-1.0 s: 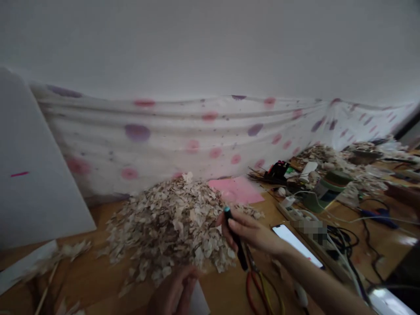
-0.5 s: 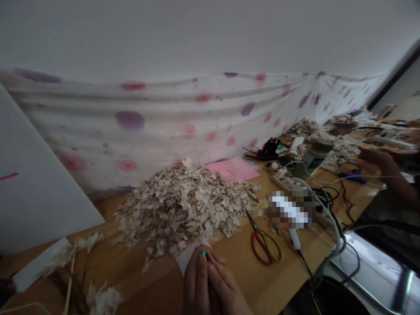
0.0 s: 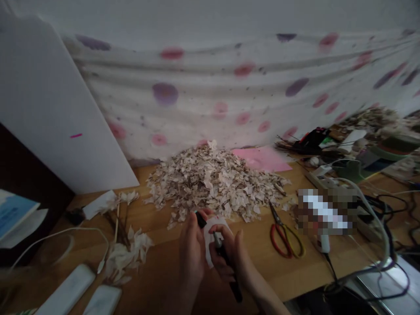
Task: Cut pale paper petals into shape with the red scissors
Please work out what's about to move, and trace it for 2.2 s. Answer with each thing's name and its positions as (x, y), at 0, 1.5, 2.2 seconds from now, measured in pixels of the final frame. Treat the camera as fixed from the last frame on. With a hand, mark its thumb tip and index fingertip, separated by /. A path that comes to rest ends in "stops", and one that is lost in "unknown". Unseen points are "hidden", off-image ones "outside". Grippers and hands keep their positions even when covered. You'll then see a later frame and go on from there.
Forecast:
black pen-like tool with teal end: (224, 261) (215, 245) (202, 250)
right hand: (235, 228)/(208, 238) (222, 217)/(210, 239) (189, 233)/(203, 254)

